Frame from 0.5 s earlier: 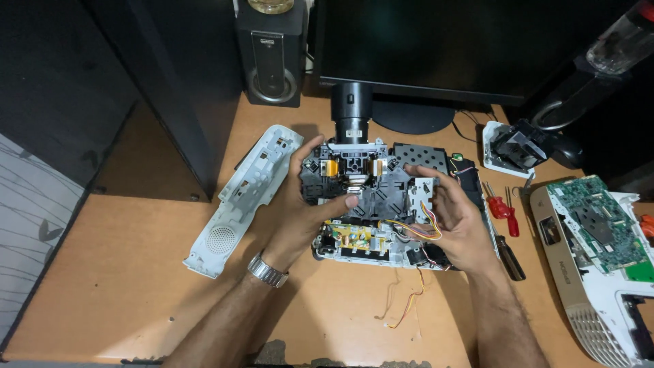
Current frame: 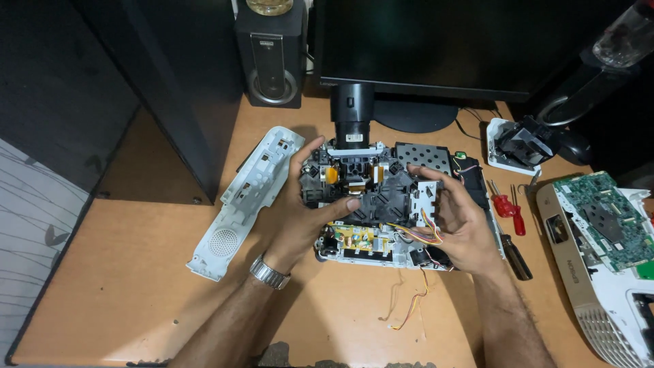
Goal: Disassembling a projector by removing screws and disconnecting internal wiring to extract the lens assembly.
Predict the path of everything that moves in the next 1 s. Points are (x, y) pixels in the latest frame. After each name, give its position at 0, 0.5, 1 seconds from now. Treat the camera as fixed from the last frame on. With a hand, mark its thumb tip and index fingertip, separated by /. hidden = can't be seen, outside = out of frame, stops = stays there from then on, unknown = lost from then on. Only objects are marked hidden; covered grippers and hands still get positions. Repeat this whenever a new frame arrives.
left hand: (366, 201)/(325, 134) (352, 204)/(324, 138) (335, 185)/(321, 136)

